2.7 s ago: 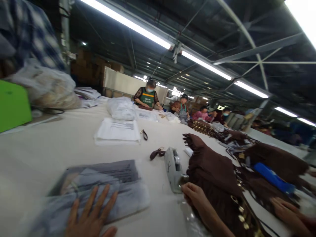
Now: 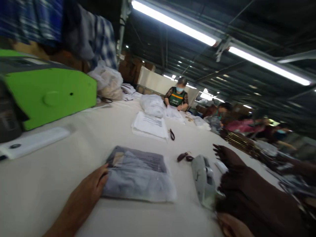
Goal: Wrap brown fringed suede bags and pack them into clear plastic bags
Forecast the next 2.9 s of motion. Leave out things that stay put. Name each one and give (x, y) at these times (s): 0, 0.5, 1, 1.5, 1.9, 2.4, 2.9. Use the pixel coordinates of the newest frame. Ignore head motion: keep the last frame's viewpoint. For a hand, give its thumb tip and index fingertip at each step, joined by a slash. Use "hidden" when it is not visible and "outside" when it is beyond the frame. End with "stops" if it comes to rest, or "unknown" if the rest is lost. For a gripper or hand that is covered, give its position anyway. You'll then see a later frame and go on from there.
brown bag wrapped in clear plastic: hidden (135, 181) (133, 178) (131, 177) (126, 175) (127, 153) (114, 112)
right hand: (212, 208)/(220, 219) (113, 181)/(115, 177) (113, 162)/(114, 143) (128, 151)/(130, 141) (144, 156)/(145, 149) (146, 153)/(149, 150) (128, 120)/(126, 121)

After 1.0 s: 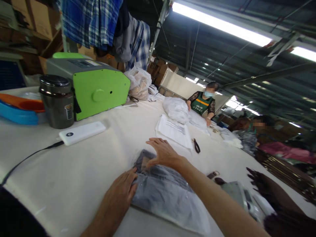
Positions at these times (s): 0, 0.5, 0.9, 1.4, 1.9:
brown bag wrapped in clear plastic: (165, 192) (162, 189) (155, 184) (157, 159) (145, 112)
left hand: (135, 183)/(137, 179) (134, 182)/(135, 177) (135, 163)/(129, 156) (143, 144)/(134, 143) (130, 108)/(127, 109)
right hand: (146, 167)/(147, 146) (162, 160)/(162, 148) (174, 167)/(174, 159) (177, 164)/(180, 162) (157, 123)/(155, 123)

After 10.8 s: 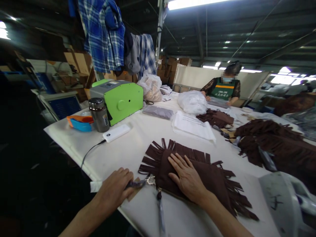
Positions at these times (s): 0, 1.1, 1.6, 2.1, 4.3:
brown fringed suede bag: (188, 174) (196, 176) (194, 175) (196, 176) (191, 175)
left hand: (131, 188)/(130, 187) (145, 194)/(148, 188) (137, 191)/(140, 184) (137, 192)/(136, 185) unknown
right hand: (170, 174)/(168, 158) (185, 210)/(184, 213) (179, 206)/(175, 201) (184, 205)/(181, 205) (196, 186)/(192, 182)

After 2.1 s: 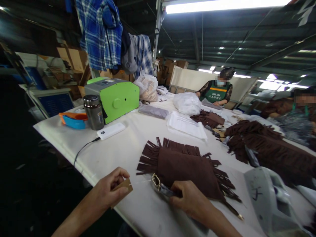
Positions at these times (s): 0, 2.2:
right hand: (175, 199)/(172, 199) (187, 180)/(184, 177)

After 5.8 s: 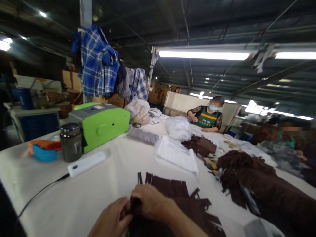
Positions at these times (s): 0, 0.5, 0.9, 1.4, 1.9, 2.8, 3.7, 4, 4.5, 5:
brown fringed suede bag: (170, 211) (166, 229) (170, 225) (167, 220) (163, 217) (176, 230) (175, 222) (166, 223) (182, 213) (175, 215)
left hand: (125, 222)/(128, 220) (130, 223)/(133, 204) (148, 218)/(145, 192) outside/(159, 199) (138, 191)/(137, 177) (152, 200)/(154, 187) (170, 223)/(171, 197) outside outside (186, 235)/(193, 213)
right hand: (132, 219)/(132, 212) (177, 224)/(173, 223) (191, 225)/(190, 206) (178, 209)/(177, 197) (149, 185)/(146, 178) outside outside outside unknown

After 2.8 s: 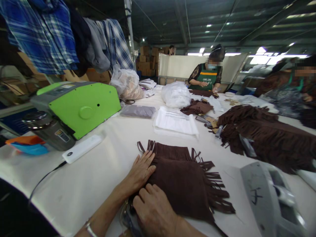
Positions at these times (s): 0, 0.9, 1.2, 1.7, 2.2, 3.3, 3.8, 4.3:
brown fringed suede bag: (178, 184) (176, 180) (168, 181) (182, 174) (176, 174) (165, 180) (167, 187) (165, 186)
left hand: (154, 166)/(154, 155) (172, 182)/(171, 162) (187, 208)/(201, 200) (187, 199)/(211, 200) (187, 187)/(193, 171) (170, 169)/(178, 157) (167, 168)/(174, 163) (169, 176)/(179, 173)
right hand: (133, 211)/(137, 208) (204, 235)/(197, 228) outside/(251, 235) unknown

